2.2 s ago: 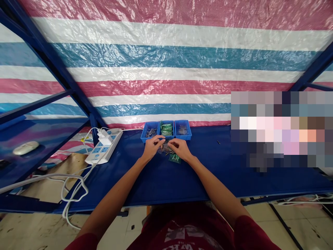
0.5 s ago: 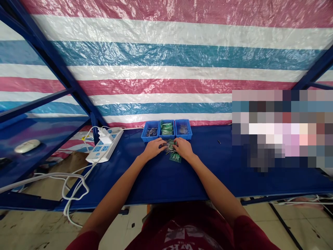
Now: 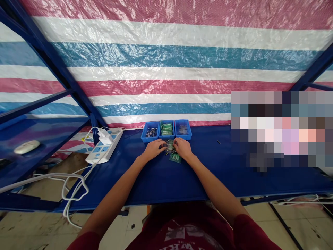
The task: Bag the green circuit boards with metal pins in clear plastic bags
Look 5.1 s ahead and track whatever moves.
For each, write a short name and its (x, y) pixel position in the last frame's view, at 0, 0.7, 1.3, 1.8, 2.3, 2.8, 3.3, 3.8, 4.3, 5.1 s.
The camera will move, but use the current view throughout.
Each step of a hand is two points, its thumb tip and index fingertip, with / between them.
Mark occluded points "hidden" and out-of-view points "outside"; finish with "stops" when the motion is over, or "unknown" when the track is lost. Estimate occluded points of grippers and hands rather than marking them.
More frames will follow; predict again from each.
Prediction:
bagged green circuit board: (170, 145) (168, 138) (167, 139) (168, 141) (166, 139) (166, 140) (167, 139) (167, 139) (167, 141) (167, 129)
left hand: (167, 147)/(167, 146) (165, 140)/(165, 142) (165, 139)/(165, 140) (167, 142)/(166, 140) (165, 139)/(164, 143) (163, 137)/(166, 137) (165, 139)/(164, 133) (166, 140)/(164, 137) (164, 138)/(165, 139) (166, 131)/(166, 130)
right hand: (174, 144)/(173, 144) (173, 138)/(173, 135) (174, 140)/(169, 134) (171, 140)/(170, 142) (168, 145)/(165, 137) (170, 141)/(170, 144) (173, 141)/(167, 137) (173, 139)/(168, 139) (171, 140)/(170, 141) (177, 136)/(173, 135)

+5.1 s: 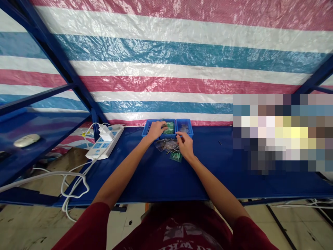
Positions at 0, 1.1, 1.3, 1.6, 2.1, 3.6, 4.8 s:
left hand: (168, 129)/(167, 128) (168, 135)/(169, 135) (167, 137)/(169, 137) (165, 139)/(167, 138) stops
right hand: (178, 135)/(175, 134) (173, 146)/(174, 143) (174, 146)/(175, 145) (170, 150)/(173, 148) (170, 151)/(172, 150) (171, 140)/(170, 141) (173, 139)/(171, 140)

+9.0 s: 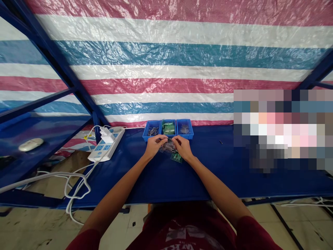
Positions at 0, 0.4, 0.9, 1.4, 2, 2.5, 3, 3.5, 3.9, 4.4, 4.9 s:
small metal pins: (169, 139) (168, 138) (164, 136) (169, 138) (168, 140) (168, 136) (168, 139) (167, 141) (167, 138) (155, 132) (154, 131)
left hand: (168, 140)/(167, 138) (166, 138)/(166, 140) (164, 136)/(164, 136) (167, 139)/(169, 137) (168, 140)/(167, 137) (167, 138)/(166, 138) (168, 140)/(168, 142) (168, 139)/(167, 133) (167, 139)/(166, 139) (156, 130)/(156, 135) (154, 129)/(155, 131)

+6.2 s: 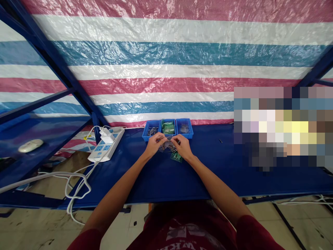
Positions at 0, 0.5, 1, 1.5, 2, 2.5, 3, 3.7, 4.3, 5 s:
small clear plastic bag: (168, 140) (168, 138) (168, 140) (168, 140) (184, 131) (184, 128) stops
left hand: (168, 139)/(165, 140) (166, 137)/(165, 137) (166, 136)/(167, 139) (166, 137)/(167, 136) (165, 138)/(165, 140) (171, 153)/(168, 151) (168, 151)/(167, 151) (166, 141)/(167, 143) (166, 138)/(166, 139) (167, 139)/(166, 137)
right hand: (172, 139)/(171, 142) (175, 138)/(171, 131) (172, 139)/(170, 140) (172, 140)/(169, 141) (182, 132)/(184, 127) (180, 137)/(178, 138) (176, 138)/(175, 140) (172, 142)/(170, 142) (172, 139)/(171, 140) (174, 138)/(173, 142)

